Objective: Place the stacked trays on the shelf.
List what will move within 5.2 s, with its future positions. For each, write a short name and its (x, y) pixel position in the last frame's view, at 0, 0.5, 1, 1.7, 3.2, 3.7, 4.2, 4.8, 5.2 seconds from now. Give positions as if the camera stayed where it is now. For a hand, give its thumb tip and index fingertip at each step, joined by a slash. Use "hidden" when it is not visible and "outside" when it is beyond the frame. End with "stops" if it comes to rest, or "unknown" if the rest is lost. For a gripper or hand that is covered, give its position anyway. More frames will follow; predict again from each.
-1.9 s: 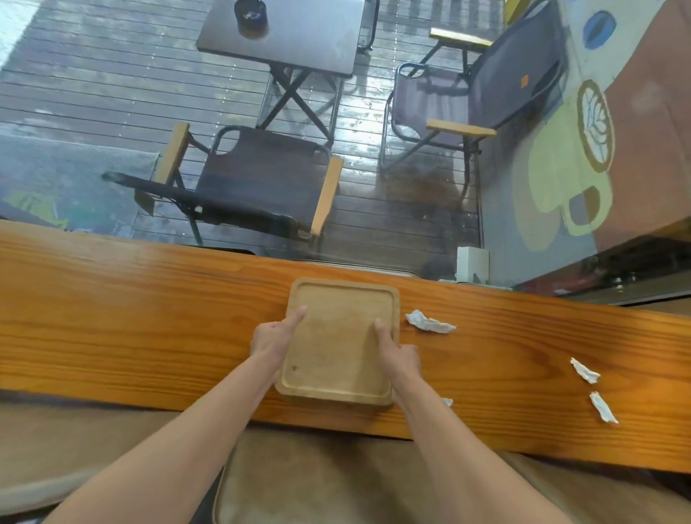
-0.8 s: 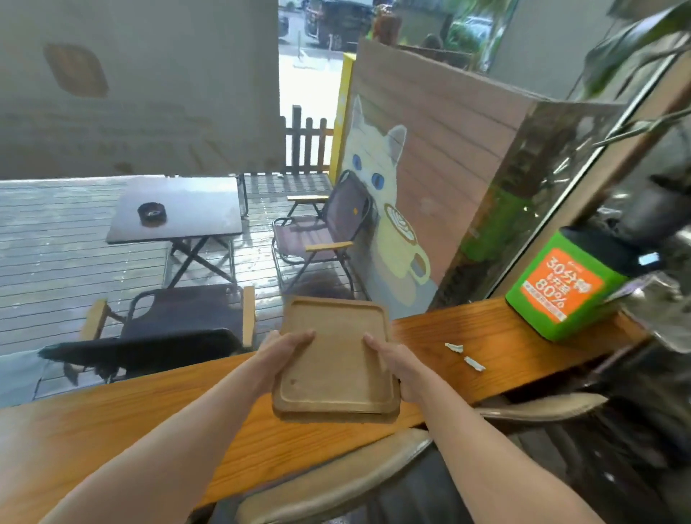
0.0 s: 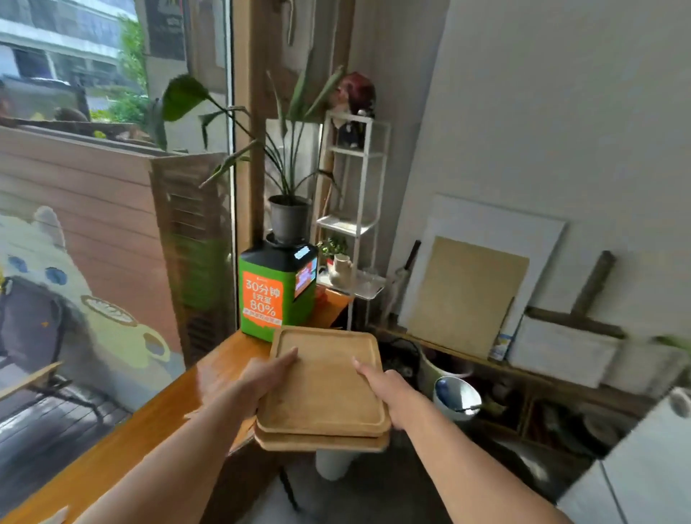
stack of wooden trays: (323, 387) (457, 363) (471, 305) (449, 257) (357, 219) stops
left hand: (303, 348)/(286, 366) (446, 324)/(421, 336) (462, 275)/(444, 285) (441, 237)/(429, 248) (348, 211)/(341, 220) (346, 216)/(346, 219) stops
right hand: (352, 359)/(362, 379) (489, 344)/(495, 365) (494, 287)/(500, 307) (463, 242)/(466, 257) (360, 208)/(358, 215) stops

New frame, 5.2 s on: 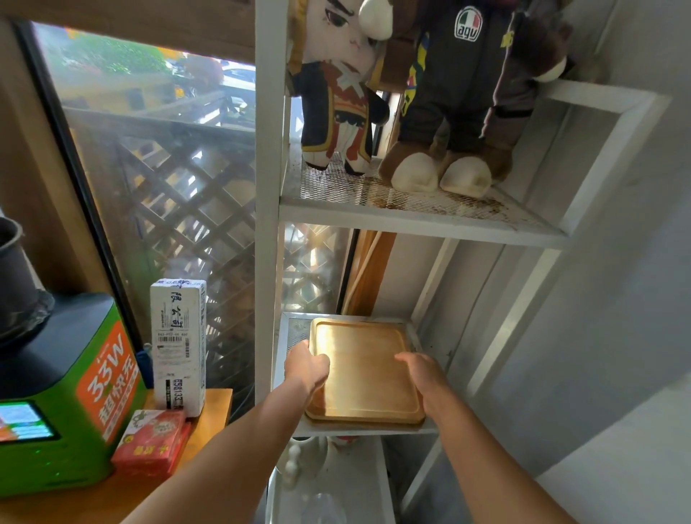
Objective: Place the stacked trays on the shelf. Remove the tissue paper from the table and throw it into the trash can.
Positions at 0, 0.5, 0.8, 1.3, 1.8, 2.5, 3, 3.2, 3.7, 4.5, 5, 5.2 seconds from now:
left hand: (320, 359)/(317, 351) (317, 355)/(315, 341) (318, 357)/(307, 337) (327, 386)/(315, 364) outside outside outside outside outside outside outside outside
right hand: (394, 353)/(395, 359) (394, 352)/(393, 355) (392, 356)/(393, 357) (384, 369)/(393, 363) outside outside outside outside outside outside outside outside

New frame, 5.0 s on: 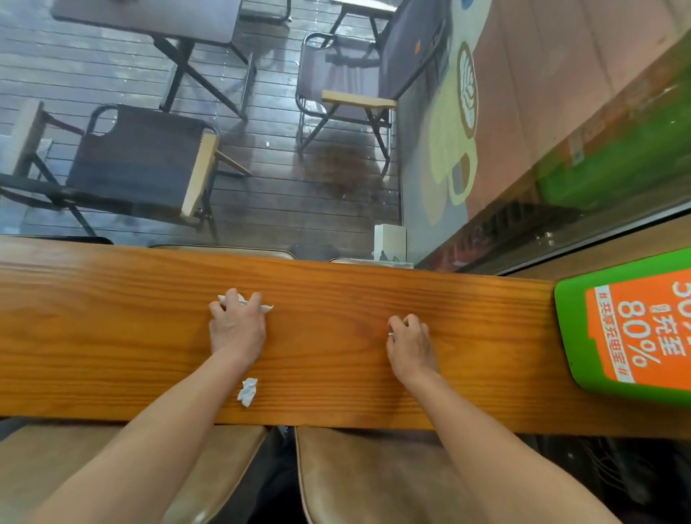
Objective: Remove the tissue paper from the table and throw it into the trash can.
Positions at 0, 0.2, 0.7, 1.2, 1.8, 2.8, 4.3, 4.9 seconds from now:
large crumpled white tissue: (246, 304) (259, 312) hidden hidden hidden hidden hidden hidden
small crumpled white tissue: (247, 391) (247, 391) (247, 391) (271, 394) (299, 381) hidden hidden hidden
twisted white tissue scrap: hidden hidden hidden (408, 376) hidden hidden hidden (470, 477)
left hand: (259, 310)/(256, 300) (257, 313)/(253, 312) (236, 362)/(259, 351) (274, 395)/(272, 363) (283, 373)/(296, 369) (529, 436)/(529, 426) (534, 461)/(543, 457) (544, 521)/(540, 516)
right hand: (395, 332)/(390, 331) (388, 334)/(384, 335) (416, 356)/(399, 347) (418, 397)/(402, 355) (419, 384)/(407, 388) (580, 494)/(602, 511) (567, 514)/(564, 508) outside

